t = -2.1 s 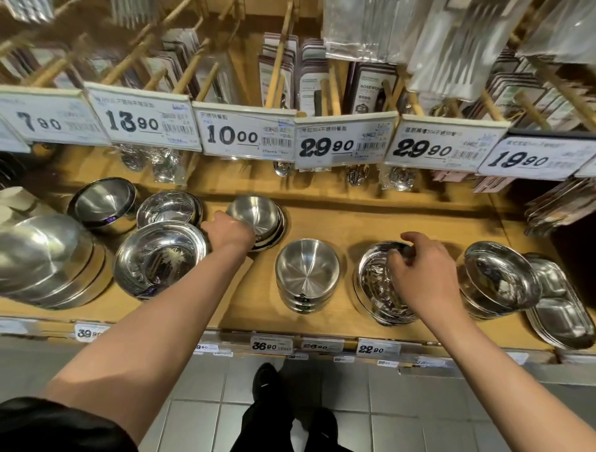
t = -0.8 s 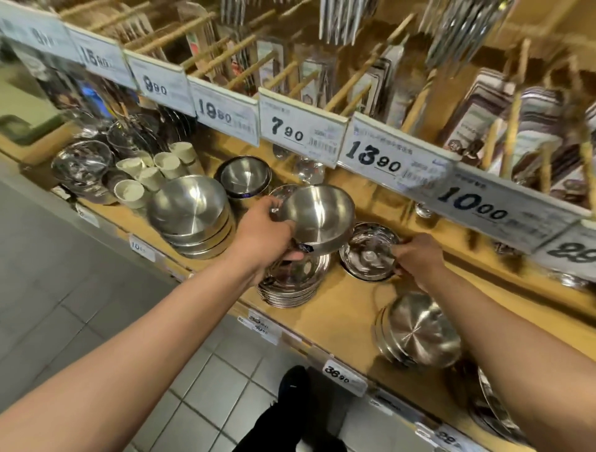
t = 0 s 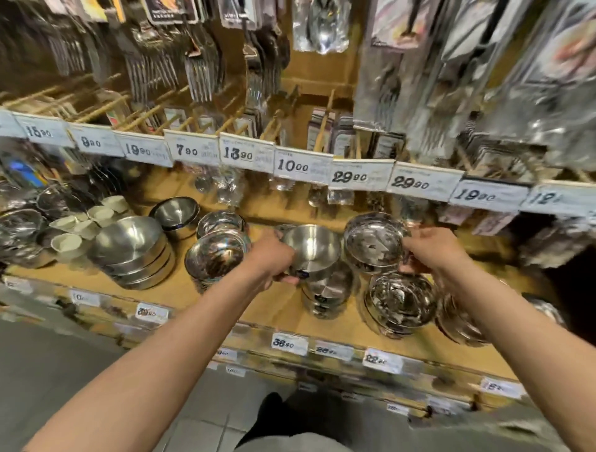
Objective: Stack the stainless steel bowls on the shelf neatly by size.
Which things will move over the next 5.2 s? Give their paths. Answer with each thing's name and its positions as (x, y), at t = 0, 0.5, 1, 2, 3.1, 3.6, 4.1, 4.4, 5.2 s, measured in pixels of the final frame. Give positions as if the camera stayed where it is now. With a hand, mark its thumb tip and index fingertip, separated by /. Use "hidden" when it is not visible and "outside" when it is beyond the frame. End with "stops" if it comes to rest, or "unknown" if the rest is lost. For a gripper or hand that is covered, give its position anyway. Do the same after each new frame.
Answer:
small brushed steel bowl: (310, 250) (331, 263) (332, 268) (327, 265) stops
polished straight-sided steel bowl: (375, 242) (401, 253) (400, 261) (483, 289) (495, 281) (497, 289) (495, 291) (486, 294) (486, 294)
left hand: (291, 256)/(288, 240) (317, 265)/(305, 249) (308, 270)/(307, 253) (425, 264)/(426, 269) (470, 272)/(471, 288) (475, 276)/(482, 293) (473, 277)/(462, 290) (472, 274)/(471, 284) (212, 261)/(216, 274)
right hand: (401, 245)/(403, 250) (428, 261)/(432, 263) (428, 271)/(427, 270) (526, 304)/(520, 303) (529, 294)/(527, 284) (527, 304)/(527, 297) (526, 303)/(527, 297) (552, 294)/(551, 284) (334, 279)/(328, 275)

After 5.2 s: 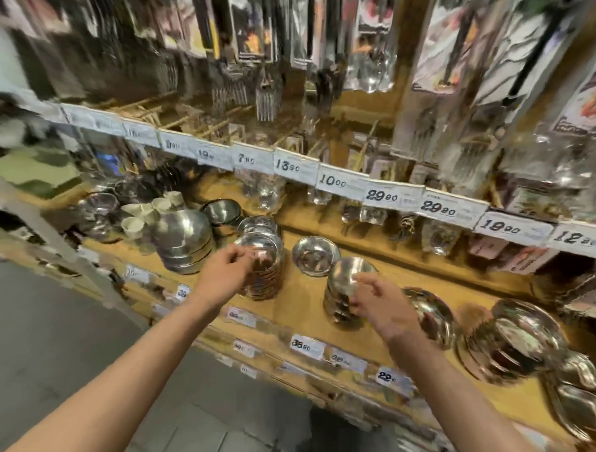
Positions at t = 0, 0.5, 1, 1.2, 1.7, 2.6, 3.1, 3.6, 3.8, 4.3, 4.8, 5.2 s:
wide-rimmed shiny steel bowl: (316, 255) (316, 255) (316, 255) (313, 250) (302, 237) (299, 215) (365, 244) (570, 349) outside outside outside outside
polished straight-sided steel bowl: (258, 227) (258, 227) (258, 227) (258, 227) (261, 229) (239, 208) (291, 231) (424, 294) (442, 296) (489, 295) (528, 308) (527, 322)
left hand: (251, 254)/(252, 266) (216, 246)/(221, 249) (233, 215)/(234, 223) (240, 220)/(240, 221) (246, 233)/(243, 233) (221, 199)/(221, 200) (271, 213)/(271, 217) (389, 279)/(394, 277) (406, 280)/(413, 278) (448, 274)/(459, 275) (499, 283)/(486, 278) (498, 298)/(494, 294)
right hand: (355, 287)/(349, 282) (298, 287)/(306, 283) (304, 266)/(302, 276) (317, 260)/(328, 270) (309, 254)/(318, 255) (305, 232)/(321, 232) (373, 269)/(379, 265) (580, 380)/(585, 373) outside outside outside outside

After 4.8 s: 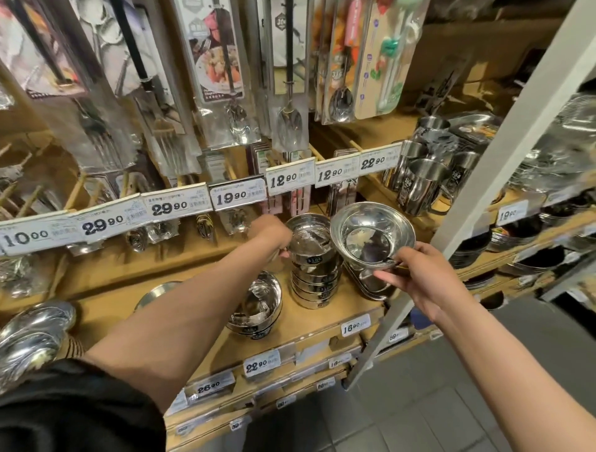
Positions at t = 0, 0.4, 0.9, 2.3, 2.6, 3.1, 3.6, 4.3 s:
wide-rimmed shiny steel bowl: (372, 235) (375, 236) (372, 238) (185, 300) (118, 303) outside (3, 362) (7, 363)
polished straight-sided steel bowl: (310, 239) (316, 248) (316, 248) (312, 253) (312, 253) hidden hidden hidden
left hand: (284, 232)/(276, 233) (291, 244)/(289, 241) (292, 248)/(286, 243) (142, 311)/(148, 301) (72, 317)/(72, 314) outside outside outside
right hand: (388, 254)/(391, 246) (390, 256)/(392, 248) (388, 260)/(390, 251) (212, 296)/(211, 284) (149, 307)/(158, 285) (23, 355)/(44, 327) (44, 360)/(48, 347) (49, 359)/(54, 351)

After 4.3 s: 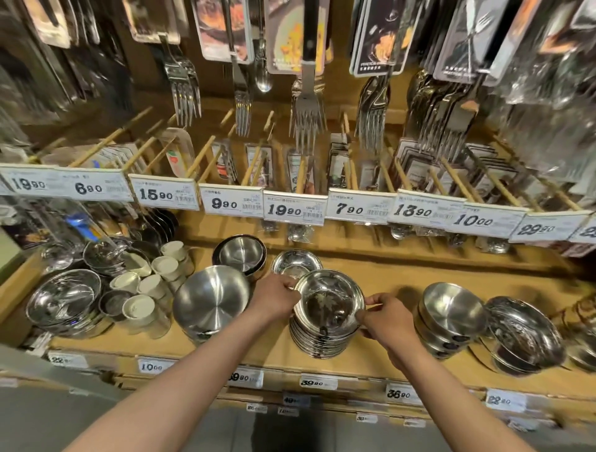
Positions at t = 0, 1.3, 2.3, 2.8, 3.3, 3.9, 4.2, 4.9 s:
wide-rimmed shiny steel bowl: (296, 266) (311, 266) (357, 258) (367, 250) (368, 245) (359, 244) (353, 249) (355, 265)
small brushed steel bowl: (241, 253) (246, 259) (286, 255) (291, 246) (289, 246) (276, 249) (272, 252) (265, 255)
larger polished steel bowl: (240, 269) (248, 278) (283, 276) (287, 267) (284, 267) (272, 271) (269, 274) (263, 275)
left hand: (294, 294)/(299, 298) (221, 255)/(223, 259) (258, 265)/(256, 267) (261, 256)/(261, 262) (258, 257)/(257, 260) (244, 261)/(247, 262) (242, 267)/(243, 270) (231, 278)/(234, 279)
right hand: (357, 313)/(362, 308) (333, 268)/(335, 277) (376, 263)/(376, 268) (386, 257)/(386, 263) (385, 253)/(384, 256) (379, 248)/(378, 256) (373, 259)/(374, 265) (379, 276)/(376, 278)

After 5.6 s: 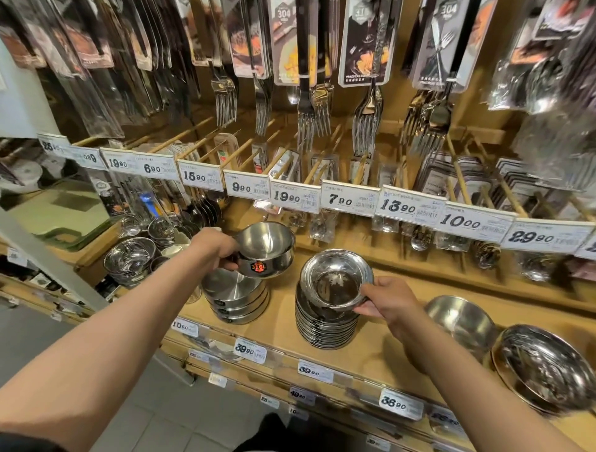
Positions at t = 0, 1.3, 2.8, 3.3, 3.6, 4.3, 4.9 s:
wide-rimmed shiny steel bowl: (336, 280) (326, 297) stops
small brushed steel bowl: (264, 240) (263, 242) (310, 250) (327, 307) (364, 405) outside (528, 371)
larger polished steel bowl: (264, 262) (261, 262) (223, 285) (201, 317) (224, 367) (354, 430) (401, 351)
left hand: (236, 254)/(232, 257) (241, 243)/(237, 248) (187, 289)/(186, 287) (160, 321)/(163, 308) (186, 362)/(192, 350) (312, 399)/(311, 405) (360, 341)/(362, 342)
right hand: (358, 290)/(356, 292) (285, 251)/(292, 248) (331, 267)/(330, 263) (354, 313)/(351, 301) (395, 415)/(398, 409) outside (565, 374)/(561, 382)

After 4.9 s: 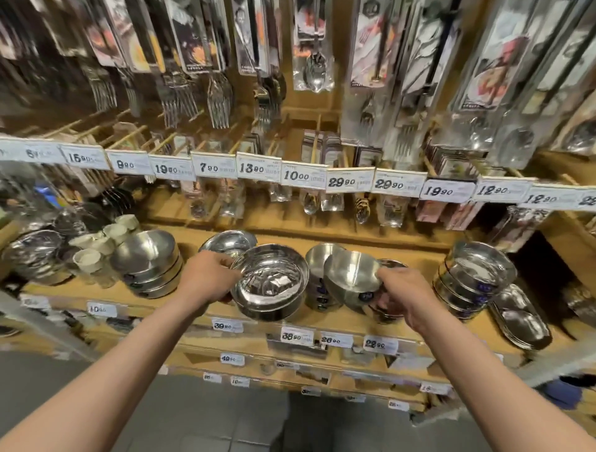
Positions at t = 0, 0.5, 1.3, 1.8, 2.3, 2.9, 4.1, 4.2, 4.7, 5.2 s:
small brushed steel bowl: (353, 278) (333, 248) (327, 254) stops
larger polished steel bowl: (269, 281) (266, 243) (273, 238) (276, 239) (308, 256) (368, 337) (396, 274) stops
left hand: (235, 277)/(238, 278) (246, 234)/(238, 239) (252, 229)/(252, 228) (250, 236)/(247, 236) (275, 256)/(274, 259) (337, 338)/(333, 328) (366, 275)/(370, 272) (367, 275)/(368, 275) (372, 279)/(375, 281) (373, 276)/(380, 293)
right hand: (377, 276)/(375, 282) (352, 252)/(352, 258) (344, 261)/(345, 266) (350, 240)/(354, 245) (331, 264)/(330, 257) (398, 346)/(398, 336) (419, 283)/(420, 291) (418, 284)/(416, 290) (421, 280)/(415, 283) (422, 279)/(409, 281)

